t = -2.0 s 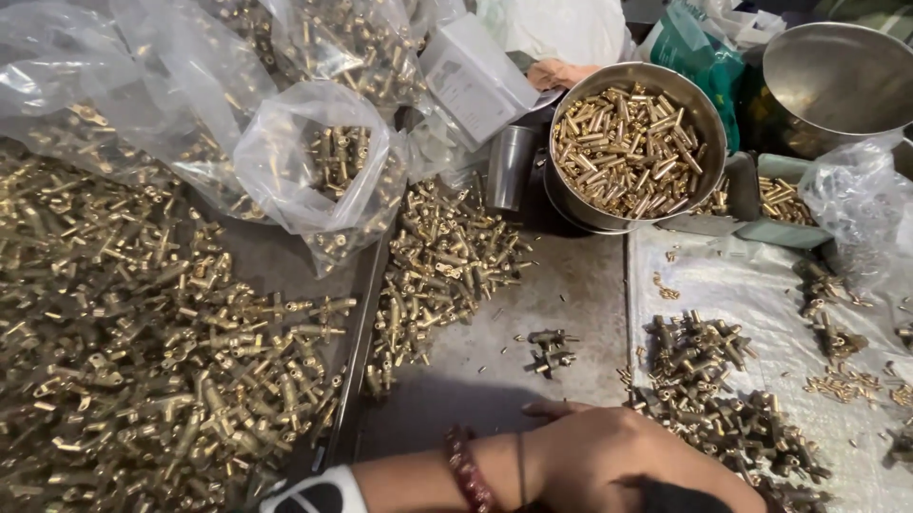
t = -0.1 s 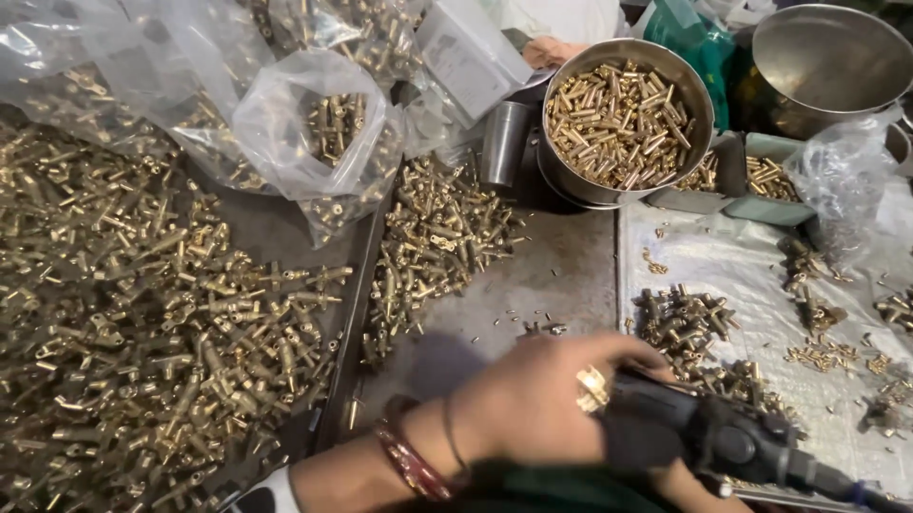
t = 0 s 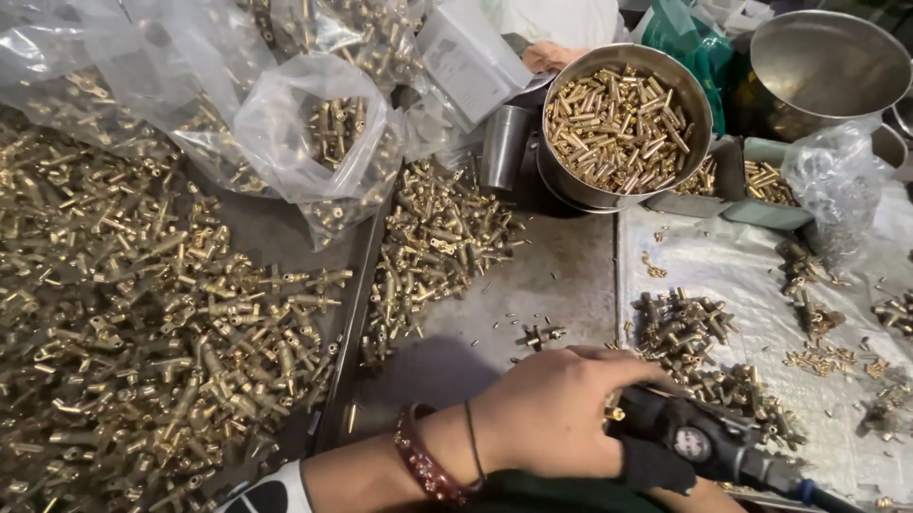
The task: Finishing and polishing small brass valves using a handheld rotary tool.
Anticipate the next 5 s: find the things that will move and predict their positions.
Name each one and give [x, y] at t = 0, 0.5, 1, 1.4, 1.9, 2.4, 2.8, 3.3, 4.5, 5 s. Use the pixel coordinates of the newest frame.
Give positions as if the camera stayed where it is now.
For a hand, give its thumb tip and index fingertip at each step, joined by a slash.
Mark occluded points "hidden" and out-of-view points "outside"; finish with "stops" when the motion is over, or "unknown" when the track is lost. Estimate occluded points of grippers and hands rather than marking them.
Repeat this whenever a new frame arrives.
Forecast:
black and grey rotary tool: [721, 439] [703, 418] [694, 448] [692, 456] [649, 494] [654, 487] [754, 411] [714, 424] [694, 441] [697, 443]
small bunch of brass valves: [613, 413] [556, 379] [507, 350] [506, 351] [502, 364] [508, 354] [510, 384] [513, 419] stops
small cluster of brass valves: [539, 336] [539, 336] [539, 336] [539, 336] [539, 336] [539, 336] [539, 336] hidden [514, 350] [519, 361]
left hand: [667, 471]/[667, 389] [548, 349]/[576, 328] [503, 291]/[550, 337] [505, 304]/[546, 329] [513, 315]/[545, 343] [513, 309]/[546, 339] [513, 370]/[513, 351] [495, 329]/[508, 316] [526, 311]/[550, 341] [527, 321]/[553, 346]

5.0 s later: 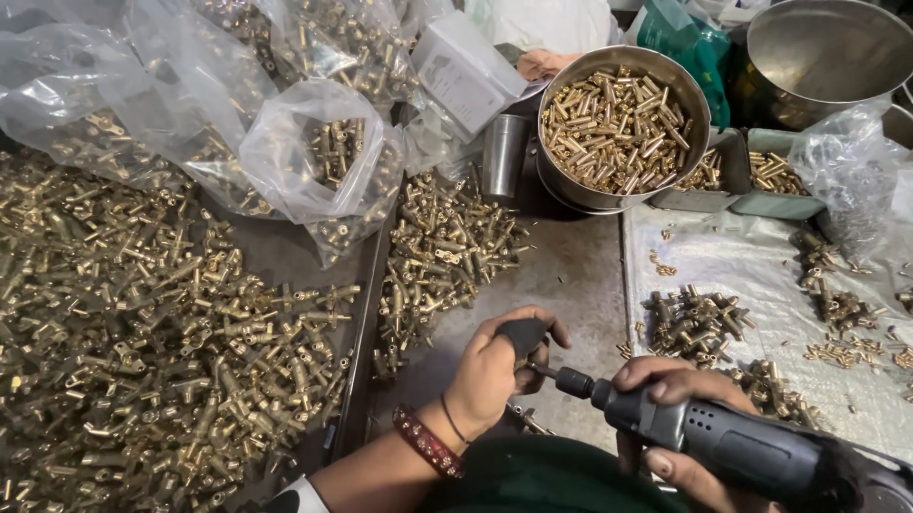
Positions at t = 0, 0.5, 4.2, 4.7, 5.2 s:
left hand: [533, 319]/[560, 343] [518, 417]/[538, 395] [744, 358]/[766, 371] [744, 356]/[770, 368] [752, 346]/[770, 364]
right hand: [648, 457]/[658, 395] [624, 437]/[638, 393] unknown

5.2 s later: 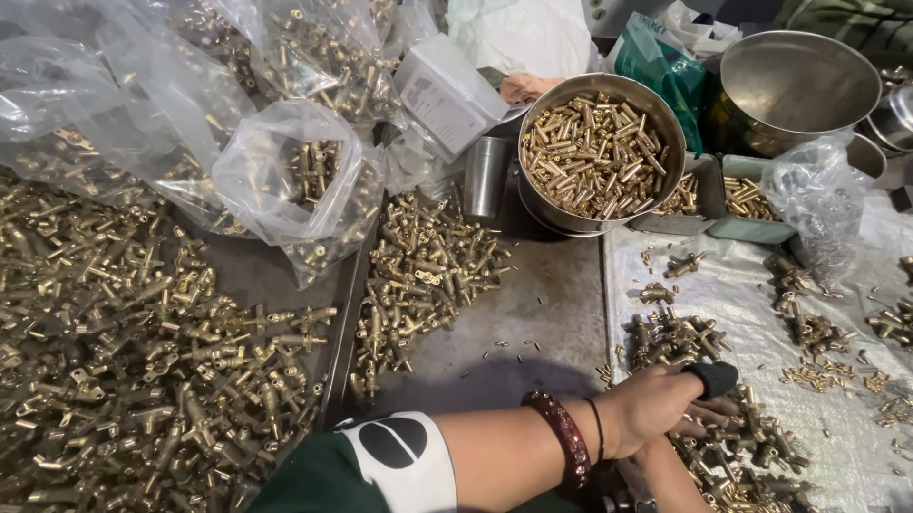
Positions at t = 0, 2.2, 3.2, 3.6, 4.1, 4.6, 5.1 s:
handful of brass valves: hidden [653, 359] [494, 402] [487, 414] [489, 415] [503, 419] [501, 403]
left hand: [717, 377]/[735, 394] [647, 316]/[664, 335] [483, 351]/[519, 387] [486, 363]/[517, 389] [490, 363]/[523, 395] [502, 364]/[533, 392] [499, 351]/[536, 385]

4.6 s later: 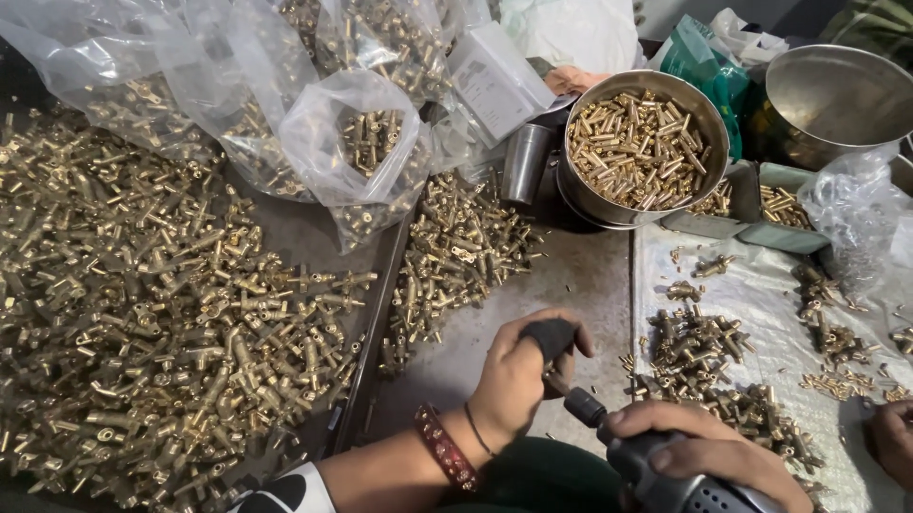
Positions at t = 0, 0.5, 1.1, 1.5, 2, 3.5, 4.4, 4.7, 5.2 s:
black and grey rotary tool: [685, 487] [726, 474] [711, 471] [697, 480] [704, 469] [583, 440] stops
handful of brass valves: [551, 369] [550, 354] [551, 359] [550, 363] [551, 357] [516, 328] [523, 337] stops
left hand: [553, 319]/[581, 347] [552, 306]/[585, 340] [559, 310]/[592, 343] [551, 320]/[582, 334] [550, 309]/[581, 338] [513, 295]/[534, 288] [514, 301]/[541, 296] [517, 303]/[535, 284] [520, 296]/[534, 270]
right hand: [677, 487]/[659, 460] [718, 482]/[707, 439] [728, 475]/[698, 441] [686, 470]/[674, 450] [684, 479]/[688, 436] [561, 325]/[563, 309] [537, 349]/[539, 328] [533, 349]/[542, 328] [543, 346]/[553, 322]

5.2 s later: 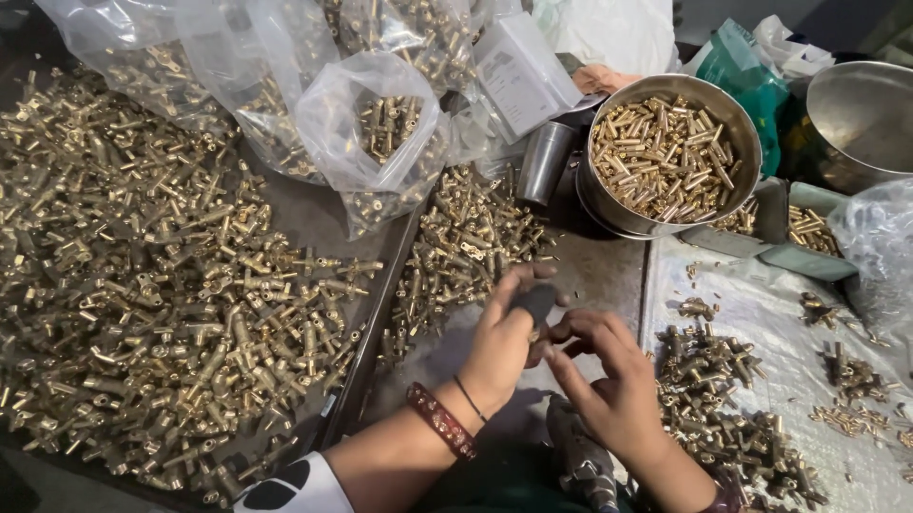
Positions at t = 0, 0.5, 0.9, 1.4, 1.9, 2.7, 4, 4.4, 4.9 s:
handful of brass valves: [538, 338] [550, 352] [548, 371] [548, 355] [549, 326] [568, 338] [548, 357] [554, 365] [553, 377]
left hand: [532, 300]/[549, 275] [539, 306]/[568, 319] [550, 310]/[583, 329] [536, 298]/[567, 328] [563, 345]/[572, 318] [584, 355]/[593, 337] [542, 383]/[556, 367] [544, 393]/[554, 376] [556, 357]/[563, 382]
right hand: [552, 354]/[565, 330] [569, 336]/[559, 322] [881, 229]/[885, 213] [706, 325]/[710, 313] [764, 405]/[786, 408] [762, 404]/[781, 405] [584, 351]/[573, 341] [577, 351]/[562, 347] [596, 345]/[584, 327]

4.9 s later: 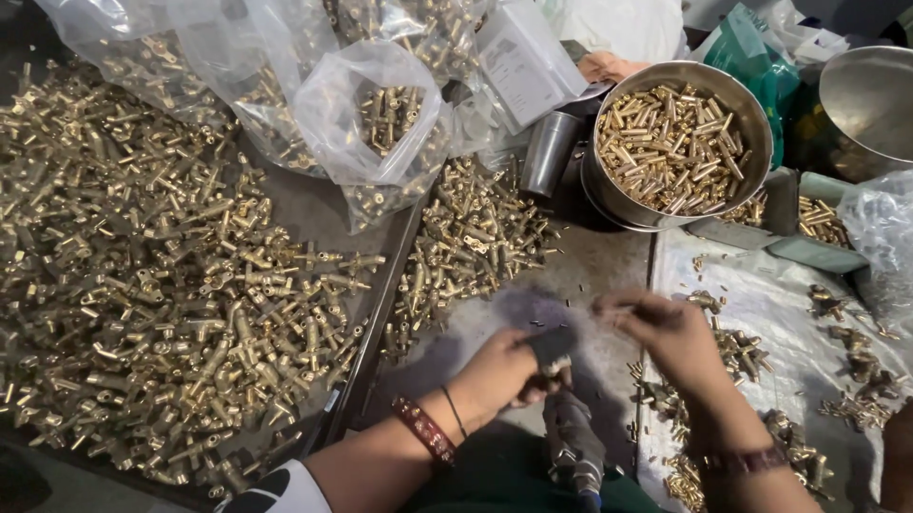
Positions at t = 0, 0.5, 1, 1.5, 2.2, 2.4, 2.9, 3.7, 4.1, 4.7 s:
handful of brass valves: [556, 370] [534, 344] [531, 342] [543, 347] [546, 349] [548, 349] [551, 355] [561, 369] [555, 372] hidden
left hand: [559, 351]/[566, 376] [535, 313]/[551, 352] [531, 304]/[548, 348] [543, 316]/[561, 355] [543, 313]/[563, 358] [544, 313]/[564, 356] [541, 313]/[561, 356] [561, 335]/[571, 365] [568, 342]/[574, 355] [577, 361]/[588, 374]
right hand: [601, 339]/[588, 320] [576, 308]/[577, 294] [620, 302]/[626, 291] [726, 273]/[735, 273] [725, 280]/[739, 277] [700, 286]/[697, 280] [580, 362]/[583, 348] [576, 377]/[587, 365] [667, 329]/[673, 317] [596, 438]/[557, 397]

